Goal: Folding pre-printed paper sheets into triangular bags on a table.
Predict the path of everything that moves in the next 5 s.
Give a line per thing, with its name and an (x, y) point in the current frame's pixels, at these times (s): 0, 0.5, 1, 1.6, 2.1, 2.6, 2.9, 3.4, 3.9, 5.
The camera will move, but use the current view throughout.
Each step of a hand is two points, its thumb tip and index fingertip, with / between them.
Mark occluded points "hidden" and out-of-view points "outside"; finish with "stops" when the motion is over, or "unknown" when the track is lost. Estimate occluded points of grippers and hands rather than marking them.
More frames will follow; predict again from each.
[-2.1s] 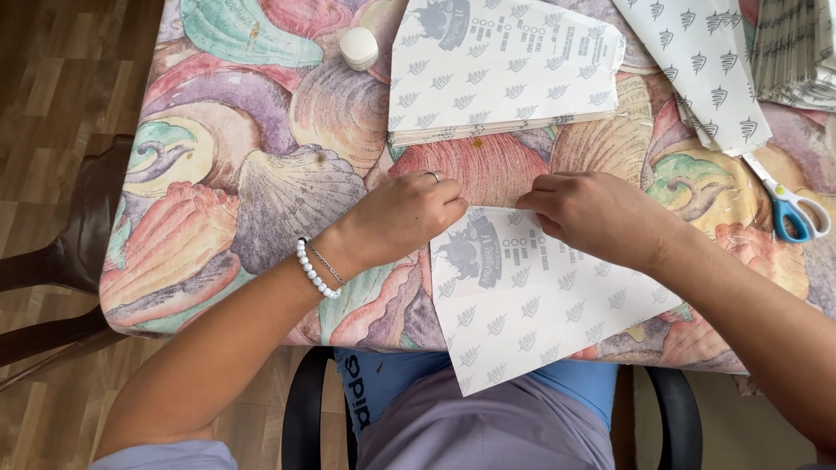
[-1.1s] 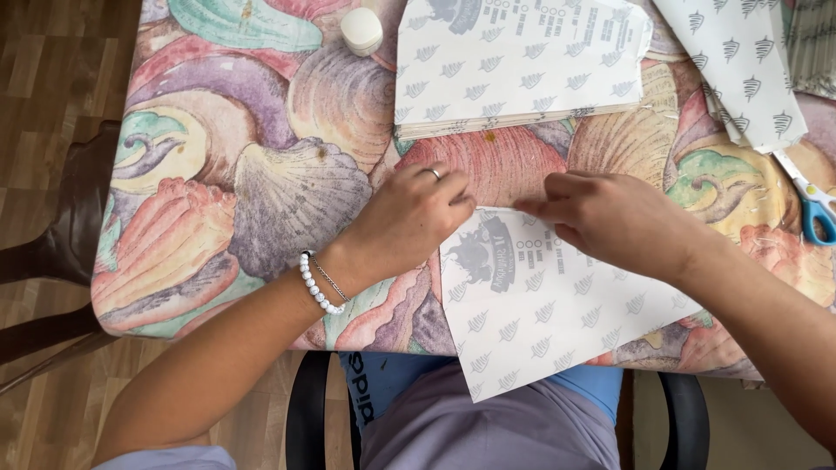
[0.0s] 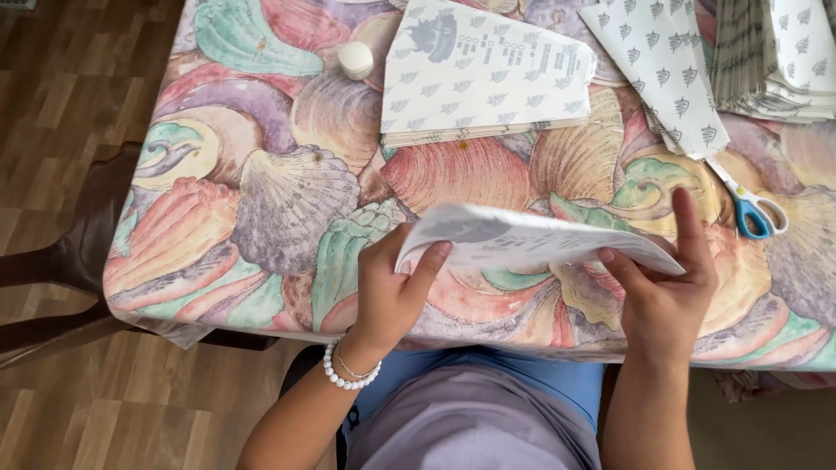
white printed paper sheet: (529, 240) (526, 229) (513, 232) (510, 269) (511, 270) (512, 271) (510, 270) (509, 266) (511, 270) (515, 273)
left hand: (445, 245)/(444, 229) (445, 239)/(441, 241) (446, 249)/(445, 250) (431, 189)/(442, 166) (430, 180)/(431, 185) (430, 182)/(428, 195) (430, 181)/(426, 199) (423, 176)/(419, 193) (423, 176)/(417, 198) (441, 195)/(446, 198)
right hand: (604, 252)/(682, 191) (630, 249)/(734, 179) (568, 197)/(577, 195) (504, 194)/(500, 185) (503, 197)/(496, 188) (507, 205)/(489, 201) (499, 206)/(481, 203) (495, 203)/(480, 203) (506, 207)/(490, 206) (494, 211)/(501, 213)

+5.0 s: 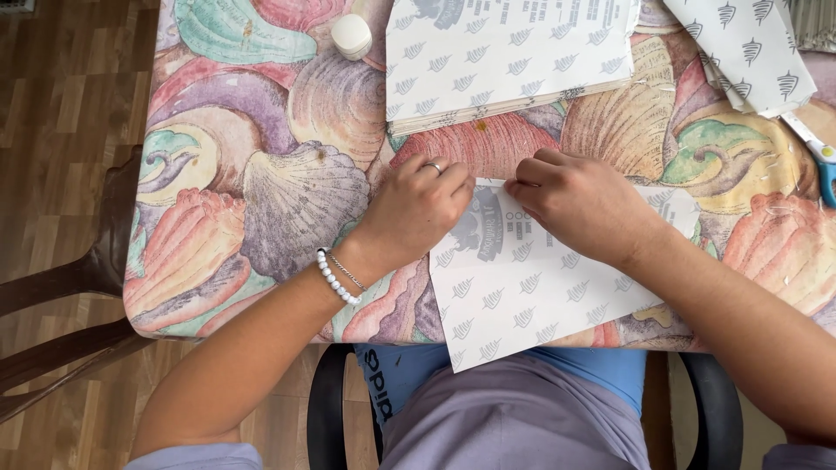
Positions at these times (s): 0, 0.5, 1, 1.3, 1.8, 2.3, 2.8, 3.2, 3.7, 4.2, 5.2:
left hand: (458, 186)/(464, 188) (431, 179)/(440, 175) (472, 218)/(498, 179) (479, 220)/(500, 181) (463, 216)/(512, 175) (469, 218)/(512, 182) (490, 227)/(524, 184) (461, 218)/(516, 183) (522, 202)/(526, 220) (541, 216)/(573, 186) (558, 223)/(595, 189)
right hand: (520, 198)/(527, 200) (516, 198)/(532, 203) (565, 192)/(549, 198) (645, 194)/(629, 190) (652, 208)/(644, 219) (667, 202)/(660, 230) (657, 211)/(583, 181) (644, 205)/(579, 189) (644, 204)/(590, 191) (654, 211)/(637, 207) (674, 215)/(635, 195)

